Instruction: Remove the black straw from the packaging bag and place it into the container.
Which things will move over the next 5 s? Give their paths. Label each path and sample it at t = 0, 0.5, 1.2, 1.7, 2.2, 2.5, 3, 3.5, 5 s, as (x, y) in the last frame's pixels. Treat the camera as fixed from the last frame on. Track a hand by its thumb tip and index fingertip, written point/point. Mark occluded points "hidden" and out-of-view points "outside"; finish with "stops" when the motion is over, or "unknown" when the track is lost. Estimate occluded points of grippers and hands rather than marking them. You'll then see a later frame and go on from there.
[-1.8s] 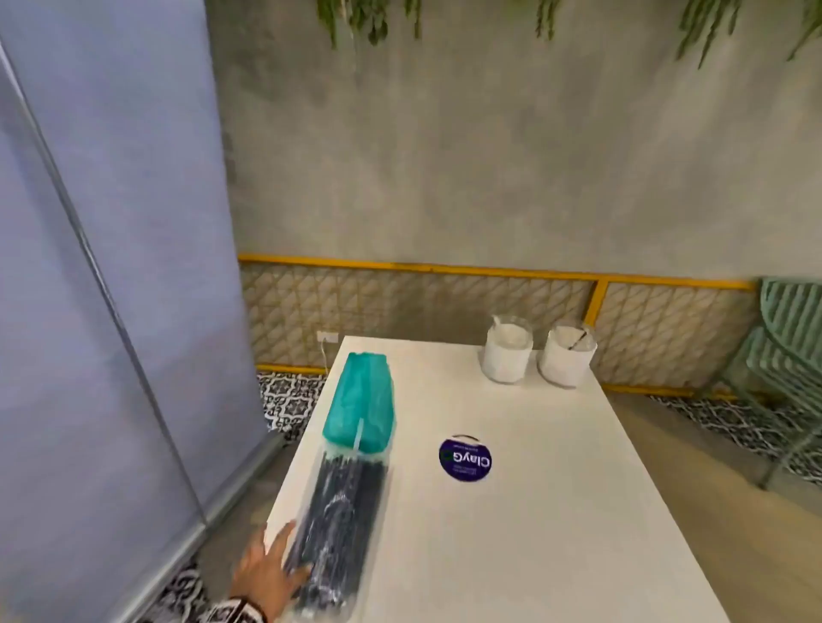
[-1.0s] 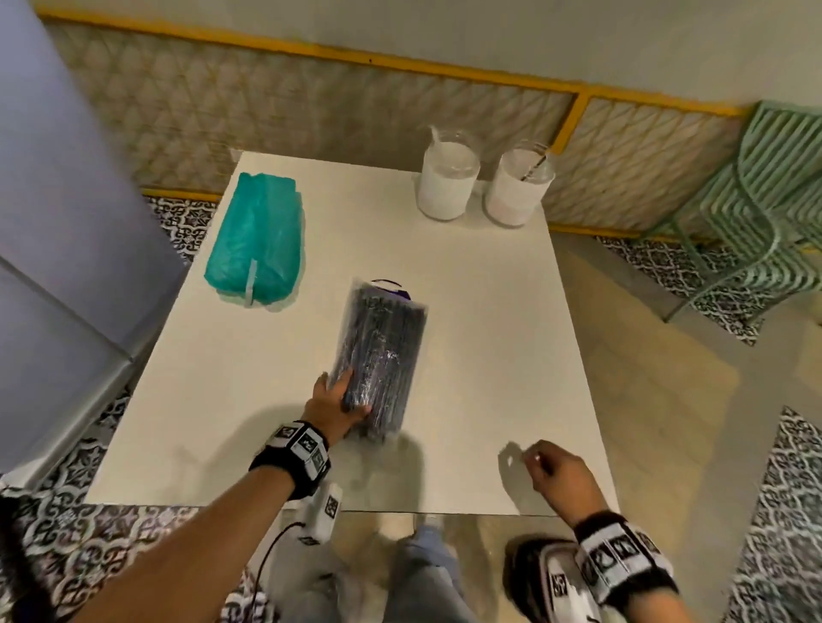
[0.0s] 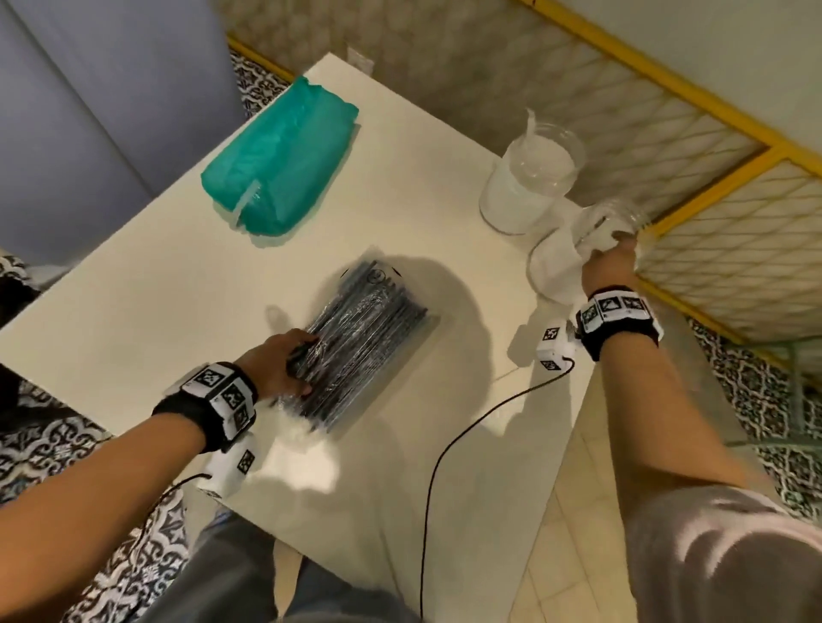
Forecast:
clear plastic zip bag: (356, 344) (337, 348) (201, 366) (158, 367) (176, 368) (154, 353) (174, 373) (197, 354) (260, 361)
glass jar with white label: (578, 253) (429, 423) (388, 458) stops
left hand: (310, 391)/(314, 337) (289, 391)/(293, 316) (135, 410)/(180, 315) (76, 318)/(84, 311) (61, 302)/(61, 263) (32, 281)/(24, 274) (79, 341)/(95, 348) (101, 351)/(140, 292) (163, 362)/(173, 306)
right hand: (603, 253)/(623, 240) (432, 456)/(442, 435) (261, 360)/(262, 341) (207, 341)/(211, 325) (99, 316)/(101, 317) (283, 353)/(280, 350) (259, 357)/(285, 370) (298, 366)/(305, 351) (533, 415)/(559, 417)

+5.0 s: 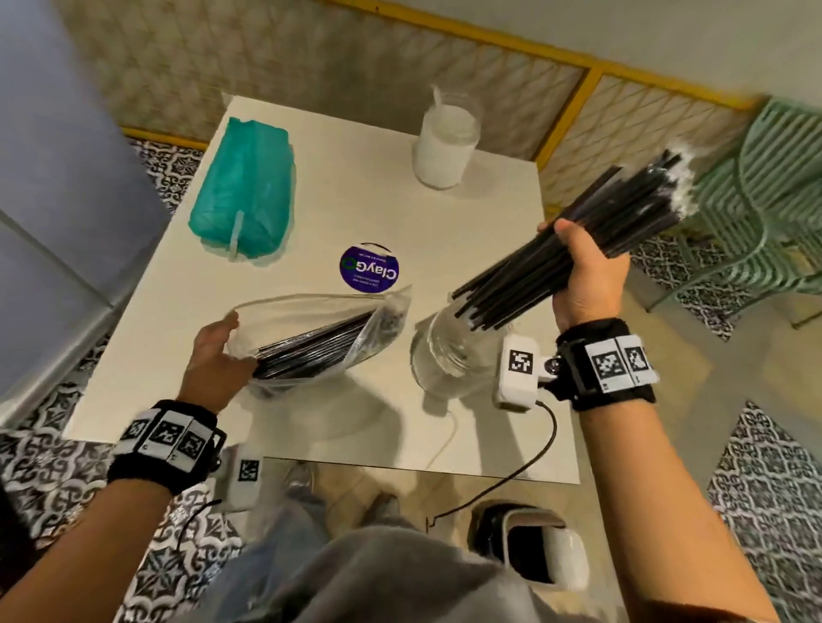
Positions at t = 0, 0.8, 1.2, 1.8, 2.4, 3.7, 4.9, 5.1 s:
clear plastic zip bag: (321, 337) (324, 339) (298, 337) (280, 369) (301, 359) (313, 334) stops
bunch of black straws: (572, 244) (471, 318) (471, 318) (471, 318) (471, 318) (471, 318) hidden hidden
bunch of black straws: hidden hidden (305, 360) (274, 331) (303, 273) (605, 266) (449, 280) (448, 284)
bunch of black straws: hidden hidden hidden hidden (302, 373) (309, 354) stops
left hand: (248, 364)/(234, 320) (248, 382)/(238, 329) (241, 391)/(229, 331) (223, 372)/(235, 311) (249, 366)/(244, 314) (237, 359)/(230, 316) (238, 375)/(229, 329) (239, 377)/(231, 332)
right hand: (551, 227)/(564, 221) (496, 286)/(496, 232) (306, 390)/(284, 349) (296, 357)/(282, 333) (294, 303)/(296, 265) (553, 261)/(570, 255) (427, 301)/(449, 282) (423, 311)/(450, 285)

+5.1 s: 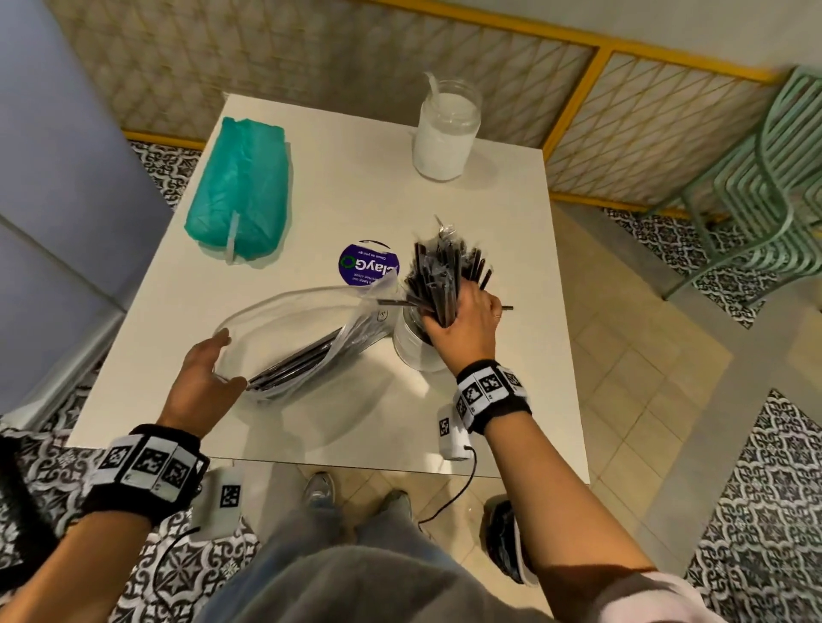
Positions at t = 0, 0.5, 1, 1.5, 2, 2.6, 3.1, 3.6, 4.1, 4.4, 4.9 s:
clear plastic zip bag: (308, 337) (311, 336) (312, 337) (314, 337) (313, 335) (296, 329) (283, 305) (205, 299) (223, 342) stops
glass jar with white label: (419, 337) (419, 337) (419, 337) (419, 337) (419, 337) (419, 337) (419, 337) (419, 337) (419, 337) (419, 337) (484, 300)
bunch of black straws: (306, 358) (306, 359) (309, 359) (310, 356) (311, 355) (303, 350) (247, 315) (295, 323) (436, 346) (568, 302) (522, 237)
left hand: (237, 383)/(228, 337) (238, 379)/(232, 332) (238, 373)/(232, 328) (251, 373)/(238, 331) (248, 376)/(238, 329) (242, 397)/(233, 333) (157, 353)/(122, 308) (148, 322)/(155, 320) (169, 300)/(142, 285) (357, 337)/(344, 277) (480, 334)/(464, 279)
right hand: (420, 311)/(448, 283) (442, 337)/(478, 261) (515, 319)/(497, 286) (518, 271)/(538, 244) (460, 312)/(468, 304) (292, 375)/(273, 354) (263, 330)/(267, 331) (289, 307)/(291, 296) (419, 328)/(420, 316) (538, 286)/(548, 283) (489, 239)/(497, 234)

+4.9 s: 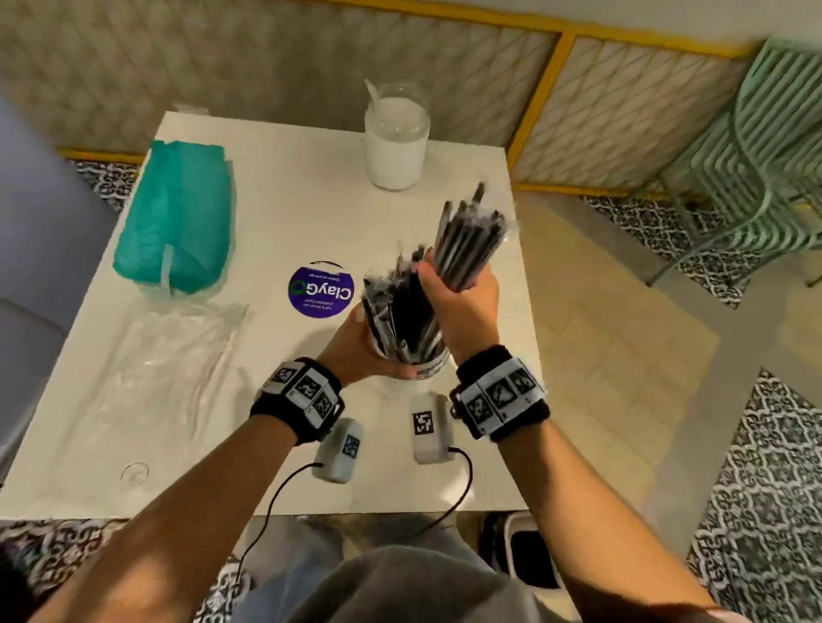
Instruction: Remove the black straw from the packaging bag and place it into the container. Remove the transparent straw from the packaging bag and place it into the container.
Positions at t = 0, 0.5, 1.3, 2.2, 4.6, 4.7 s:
teal plastic bag: (177, 216) (177, 216) (177, 216) (185, 206) hidden (238, 470)
glass jar with white label: (408, 347) (408, 358) (507, 396) (502, 390) stops
bunch of black straws: (452, 270) (421, 308) (528, 368) (551, 371) stops
left hand: (422, 372)/(408, 307) (436, 374)/(414, 306) (537, 433)/(497, 349) (198, 219)/(127, 209) unknown
right hand: (421, 270)/(430, 264) (412, 310)/(427, 271) (517, 520)/(521, 539) (346, 208)/(361, 198) unknown

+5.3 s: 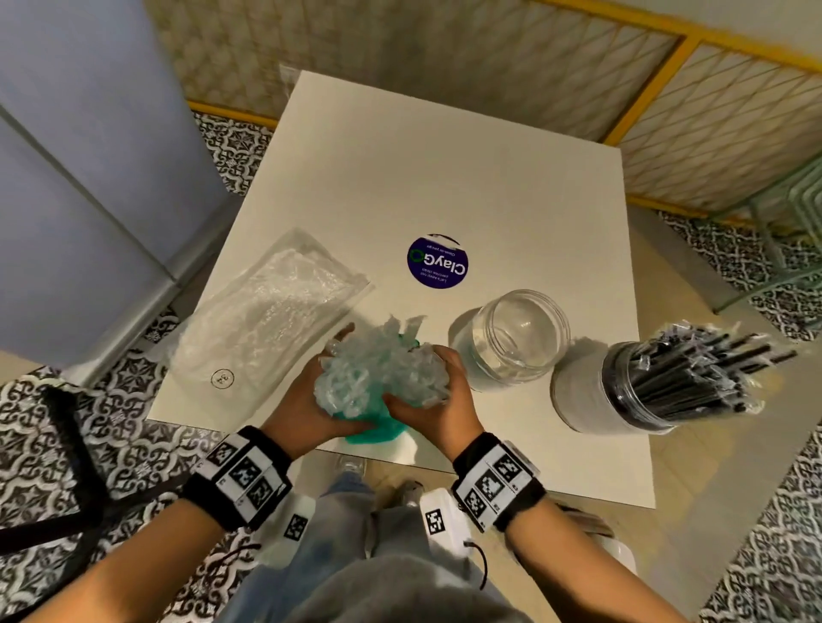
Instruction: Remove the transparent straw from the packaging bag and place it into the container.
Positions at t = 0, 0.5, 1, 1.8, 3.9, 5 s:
teal plastic bag: (376, 414) (388, 406) (393, 394) (391, 398) (377, 394) (389, 358)
bunch of transparent straws: (414, 370) (521, 320) (754, 237) (531, 310) (538, 303) (538, 303)
bunch of transparent straws: hidden (370, 356) (364, 350) (367, 352) (392, 332) (742, 334)
left hand: (380, 438)/(359, 362) (385, 411)/(358, 349) (386, 408)/(362, 346) (388, 413)/(361, 358) (378, 382)/(372, 344) (454, 371)/(426, 282)
right hand: (378, 399)/(411, 358) (474, 345)/(491, 306) (700, 215)/(771, 178) (507, 341)/(594, 275) (361, 352)/(370, 325) (726, 285)/(785, 253)

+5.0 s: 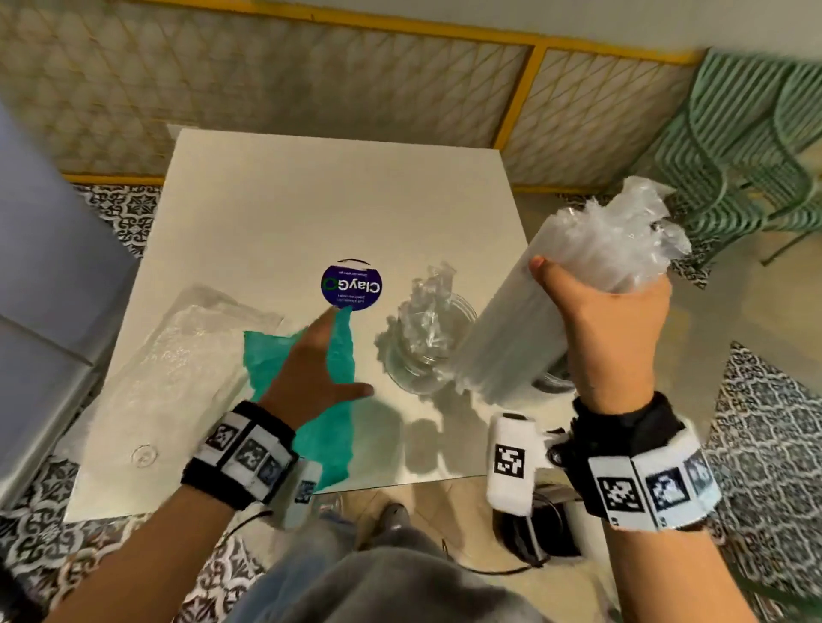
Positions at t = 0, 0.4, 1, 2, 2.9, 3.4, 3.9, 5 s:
teal plastic bag: (306, 398) (306, 398) (306, 398) (312, 398) (305, 428) (261, 386) (227, 400) (267, 359)
bunch of transparent straws: (565, 295) (505, 246) (436, 300) stops
small bunch of transparent straws: hidden hidden hidden hidden (326, 352) (335, 290) (296, 312) (524, 249)
left hand: (370, 386)/(328, 309) (458, 354)/(405, 329) (445, 342)/(424, 317) (331, 373)/(300, 338) (312, 426)/(307, 405) (256, 453)/(242, 399) (202, 418)/(196, 401) (444, 380)/(409, 302)
right hand: (532, 260)/(566, 224) (495, 208)/(520, 184) (410, 328)/(432, 296) (384, 328)/(381, 298) (280, 366)/(301, 381) (295, 317)/(301, 312) (251, 332)/(249, 325) (473, 251)/(486, 239)

